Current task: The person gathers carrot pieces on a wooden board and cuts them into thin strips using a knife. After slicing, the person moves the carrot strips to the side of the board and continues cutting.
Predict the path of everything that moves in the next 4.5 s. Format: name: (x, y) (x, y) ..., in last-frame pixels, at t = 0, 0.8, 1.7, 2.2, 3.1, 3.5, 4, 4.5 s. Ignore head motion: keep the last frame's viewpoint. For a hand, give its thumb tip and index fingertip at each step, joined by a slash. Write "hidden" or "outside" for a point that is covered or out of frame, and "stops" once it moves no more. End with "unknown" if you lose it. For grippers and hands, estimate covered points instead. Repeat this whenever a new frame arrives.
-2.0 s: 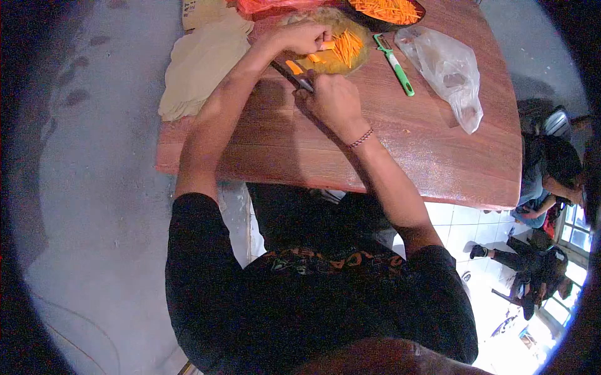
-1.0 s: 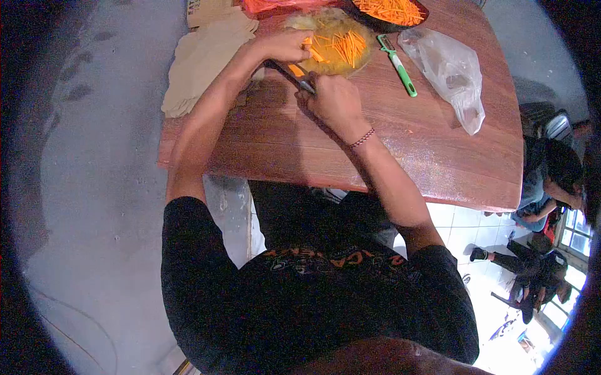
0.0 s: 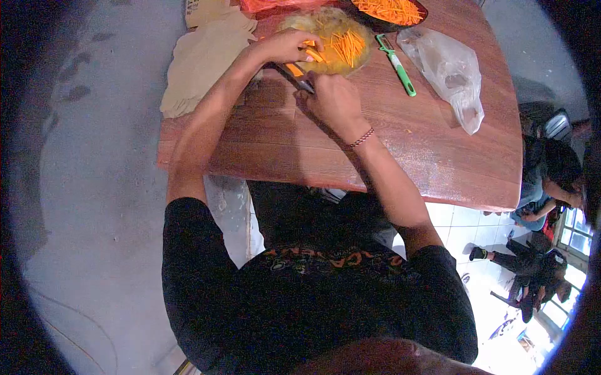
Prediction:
large steel-handled knife: (298, 80) (296, 79) (294, 76) (296, 74) (264, 52) (244, 60) stops
wooden cutting board: (329, 41) (329, 41) (329, 41) (329, 41) (309, 49) stops
thick carrot chunk: (309, 43) (297, 33) (293, 43) (295, 29) (268, 38) (255, 44) stops
flat carrot slice: (294, 69) (294, 69) (306, 61) (304, 59) hidden hidden hidden hidden
left hand: (311, 61)/(318, 51) (305, 54)/(306, 44) (305, 58)/(297, 53) (303, 44)/(307, 34) (238, 23)/(255, 19) (221, 35)/(236, 26) stops
right hand: (301, 94)/(312, 81) (303, 95)/(312, 80) (302, 95)/(312, 84) (303, 91)/(314, 79) (303, 48)/(314, 41) (326, 42)/(332, 30) (314, 38)/(311, 35) (309, 40)/(301, 33)

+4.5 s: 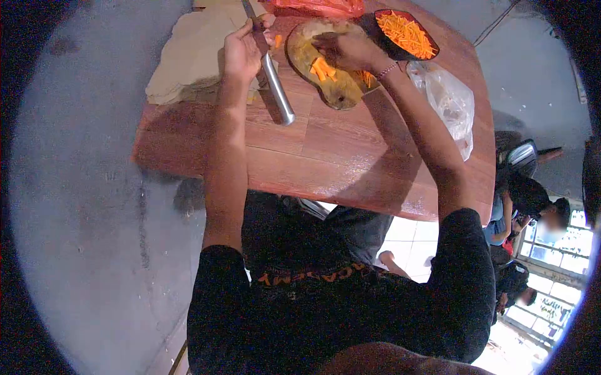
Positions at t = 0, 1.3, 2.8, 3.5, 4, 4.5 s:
right hand: (330, 52)/(322, 42) (348, 37)/(345, 32) (342, 42)/(341, 37) (309, 43)/(309, 38) (308, 24)/(308, 14) outside

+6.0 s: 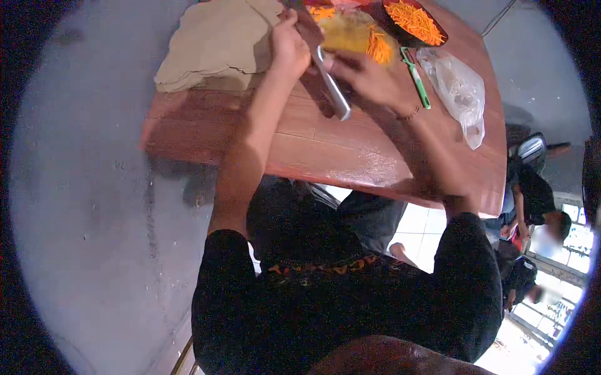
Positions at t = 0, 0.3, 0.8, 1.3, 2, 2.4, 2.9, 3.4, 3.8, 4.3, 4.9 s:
large steel-handled knife: (316, 51) (378, 50) (403, 52) (404, 85) (413, 61) (427, 57) (404, 100) (392, 106) (391, 107) (381, 104) (387, 100)
wooden cutting board: (349, 40) (347, 46) (347, 46) (347, 46) (349, 49) (358, 65) (355, 79) stops
thick carrot chunk: hidden hidden hidden (290, 26) (351, 53) (365, 76) (358, 75) (361, 78) stops
left hand: (289, 11)/(304, 8) (300, 17)/(298, 4) (290, 35)/(284, 30) (288, 31)/(282, 18) (352, 60)/(346, 42) (366, 87)/(358, 64) (357, 84)/(354, 64) (362, 88)/(354, 69) stops
right hand: (327, 65)/(326, 54) (372, 74)/(365, 69) (403, 60)/(402, 62) (416, 92)/(416, 85) (421, 69)/(422, 63) (433, 66)/(431, 64) (409, 116)/(407, 115) (400, 123)/(400, 113) (398, 127)/(399, 113) (384, 128)/(388, 106) (389, 120)/(393, 111)

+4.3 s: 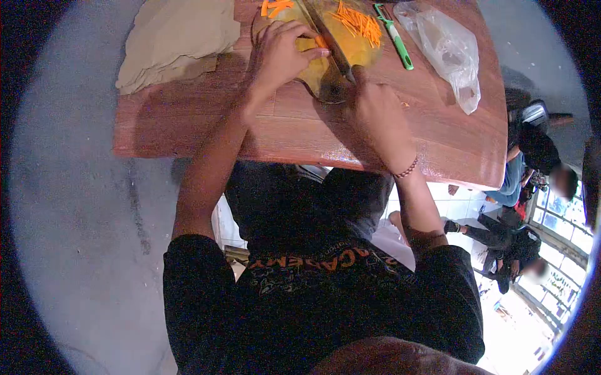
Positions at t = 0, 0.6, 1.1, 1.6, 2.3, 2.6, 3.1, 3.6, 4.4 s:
large steel-handled knife: (345, 67) (352, 62) (350, 65) (347, 65) (350, 54) (345, 60) (338, 62) (346, 54) (342, 61)
right hand: (350, 95)/(354, 69) (355, 86)/(361, 74) (354, 90)/(360, 75) (354, 96)/(360, 73) (354, 79)/(363, 65) (348, 81)/(357, 71) (335, 90)/(349, 72) (347, 76)/(357, 67) (344, 92)/(353, 76)

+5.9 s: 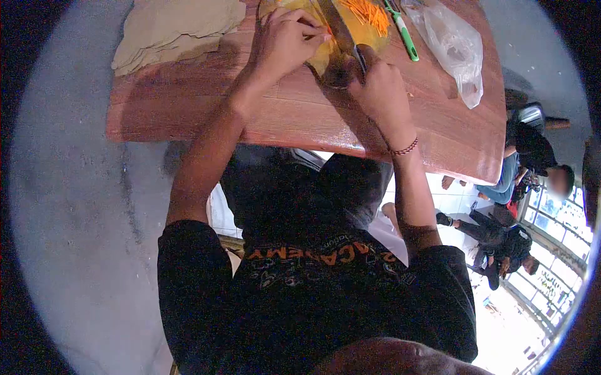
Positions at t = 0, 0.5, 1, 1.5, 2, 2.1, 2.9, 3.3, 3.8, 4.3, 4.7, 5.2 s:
large steel-handled knife: (349, 45) (343, 43) (357, 24) (332, 49) (325, 56) (332, 54) (396, 57) (385, 57) (379, 57) (381, 60) (381, 63) (366, 56)
thin carrot slice: hidden hidden hidden hidden hidden hidden hidden hidden hidden outside (328, 36) (328, 35)
small bunch of carrot slices: hidden hidden (337, 26) (337, 26) (337, 26) (337, 26) (336, 23) (324, 22) (300, 13) (295, 11) stops
left hand: (324, 38)/(319, 31) (325, 39)/(321, 33) (325, 34)/(322, 28) (320, 47)/(330, 33) (317, 44)/(323, 21) (306, 42)/(310, 18) (345, 49)/(344, 29) (321, 42)/(319, 30) (291, 20)/(295, 5) (281, 14)/outside (326, 40)/(326, 20) (328, 45)/(321, 28)
right hand: (349, 66)/(357, 55) (340, 68)/(354, 55) (357, 35)/(361, 37) (353, 86)/(353, 60) (339, 91)/(339, 63) (341, 88)/(342, 59) (398, 72)/(398, 63) (390, 76)/(386, 69) (380, 77)/(378, 69) (383, 78)/(379, 74) (385, 79)/(381, 79) (372, 67)/(364, 73)

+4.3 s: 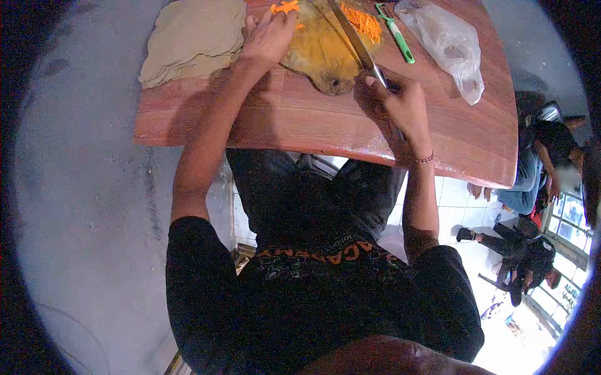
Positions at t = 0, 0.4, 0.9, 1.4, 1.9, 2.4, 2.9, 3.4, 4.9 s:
large steel-handled knife: (369, 64) (370, 67) (352, 61) (343, 57) (340, 58) (341, 47) (339, 58) (337, 56) (354, 46)
thin carrot slice: (286, 9) (323, 48) (323, 47) (326, 46) (327, 50) (324, 46) (325, 48) (324, 49) hidden
left hand: (282, 32)/(289, 16) (322, 52)/(320, 34) (323, 56)/(316, 42) (322, 51)/(316, 43) (322, 54)/(319, 49) (321, 57)/(319, 51) (322, 61)/(320, 54) (324, 59)/(320, 53) (293, 33)/(287, 28)
right hand: (371, 80)/(370, 77) (374, 81)/(373, 83) (358, 71)/(355, 78) (350, 62)/(349, 73) (346, 65)/(349, 74) (345, 54)/(347, 56) (342, 67)/(346, 72) (341, 68)/(343, 71) (359, 57)/(362, 60)

